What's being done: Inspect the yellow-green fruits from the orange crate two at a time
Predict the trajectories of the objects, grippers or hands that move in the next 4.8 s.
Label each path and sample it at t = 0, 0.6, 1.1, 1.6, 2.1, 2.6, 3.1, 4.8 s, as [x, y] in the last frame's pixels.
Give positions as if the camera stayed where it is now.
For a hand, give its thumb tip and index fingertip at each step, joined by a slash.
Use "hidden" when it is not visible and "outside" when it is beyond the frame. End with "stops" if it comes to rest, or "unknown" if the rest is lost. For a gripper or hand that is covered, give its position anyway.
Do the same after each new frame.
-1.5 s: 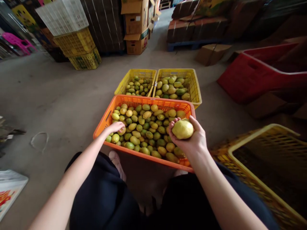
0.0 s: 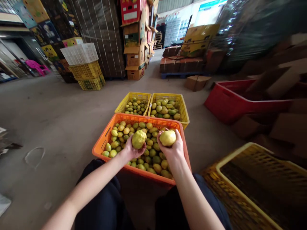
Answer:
smooth yellow fruit: [167, 138] [153, 137] [149, 138] [149, 138] [151, 138] [154, 137] [154, 138] hidden
bumpy yellow-green fruit: [139, 139] [143, 132] [138, 134] [138, 134] [137, 132] [138, 133] [139, 133] [133, 139]
left hand: [133, 134]/[143, 139] [137, 125]/[144, 126] [134, 125]/[142, 129] [134, 125]/[141, 128] [133, 124]/[140, 126] [134, 127]/[142, 127] [133, 128]/[140, 127] unknown
right hand: [174, 129]/[169, 129] [155, 128]/[150, 127] [155, 134]/[146, 131] [155, 131]/[146, 131] [153, 132]/[150, 130] [156, 133]/[153, 131] [157, 133]/[156, 131] [130, 143]/[133, 132]

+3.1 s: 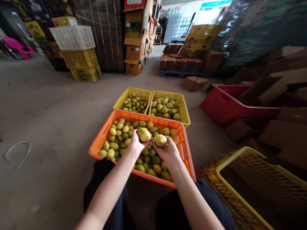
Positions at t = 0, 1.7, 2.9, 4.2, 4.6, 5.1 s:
smooth yellow fruit: [160, 141] hidden [138, 139] [141, 138] stops
bumpy yellow-green fruit: [144, 135] [143, 145] [155, 151] [153, 144] [152, 143] [154, 141]
right hand: [164, 135]/[162, 133] [138, 149]/[142, 136] [144, 151]/[160, 139] [155, 136]/[155, 137] stops

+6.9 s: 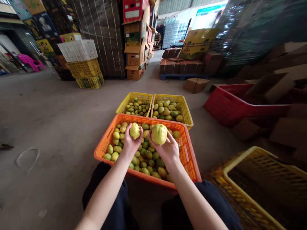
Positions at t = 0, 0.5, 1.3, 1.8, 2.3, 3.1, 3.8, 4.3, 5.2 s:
smooth yellow fruit: [135, 131] [137, 131] [136, 133] [139, 133] [138, 133] [140, 137] [139, 137] [139, 138] [145, 133]
bumpy yellow-green fruit: [159, 134] [160, 138] [157, 137] [165, 136] [163, 137] [166, 137] [166, 141] [160, 139] [162, 139]
left hand: [131, 124]/[135, 124] [132, 124]/[138, 123] [133, 125]/[138, 127] [135, 126]/[139, 126] [135, 125]/[138, 125] [138, 130]/[141, 130] [137, 130]/[140, 129] [135, 130]/[139, 129] [143, 126]/[147, 129]
right hand: [166, 131]/[161, 127] [166, 132]/[158, 129] [163, 134]/[159, 128] [171, 130]/[164, 128] [169, 131]/[164, 127] [173, 130]/[164, 128] [172, 130]/[163, 129] [166, 134]/[161, 130] [164, 134]/[158, 132]

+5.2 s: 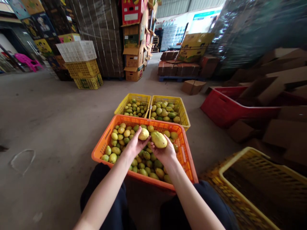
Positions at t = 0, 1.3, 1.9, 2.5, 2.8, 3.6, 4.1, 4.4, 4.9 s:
smooth yellow fruit: [143, 134] [142, 133] [143, 131] [147, 134] [151, 138] [141, 130] stops
bumpy yellow-green fruit: [159, 140] [159, 139] [162, 132] [162, 133] [164, 132] [162, 132] [162, 134] stops
left hand: [141, 127]/[145, 130] [137, 126]/[143, 131] [152, 139]/[143, 123] [148, 138]/[150, 128] [148, 141]/[156, 132] [150, 136]/[142, 124] [145, 130]/[143, 125] stops
right hand: [162, 135]/[155, 133] [161, 133]/[156, 135] [154, 136]/[163, 131] [154, 137]/[164, 127] [156, 137]/[167, 127] [153, 135]/[165, 131] [160, 131]/[159, 130] stops

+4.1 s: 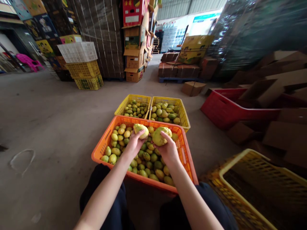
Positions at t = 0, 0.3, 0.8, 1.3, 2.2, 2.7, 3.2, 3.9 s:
smooth yellow fruit: [141, 131] [141, 131] [142, 131] [141, 132] [138, 133] [139, 135] [136, 135] [139, 132]
bumpy yellow-green fruit: [162, 135] [162, 136] [162, 136] [157, 136] [156, 143] [156, 144] [157, 143] [157, 139]
left hand: [145, 131]/[144, 126] [146, 131]/[144, 125] [147, 131]/[143, 125] [137, 125]/[142, 127] [133, 126]/[138, 126] [135, 131]/[140, 128] [133, 130]/[140, 128] [140, 129]/[137, 124]

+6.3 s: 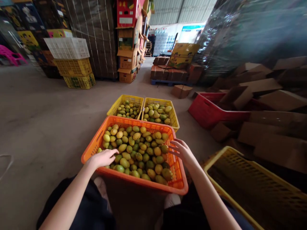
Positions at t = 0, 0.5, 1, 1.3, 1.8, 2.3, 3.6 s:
round green fruit: [164, 148] [164, 148] [160, 147] [141, 145] [134, 142] [135, 131] [125, 137]
large oblong yellow-green fruit: [165, 136] [165, 136] [165, 136] [165, 136] [165, 136] hidden [142, 151]
right hand: [172, 141]/[173, 140] [163, 156]/[161, 151] [162, 150]/[159, 146] [147, 156]/[142, 143] [171, 141]/[169, 139] [164, 137]/[162, 135] [139, 158]/[138, 142]

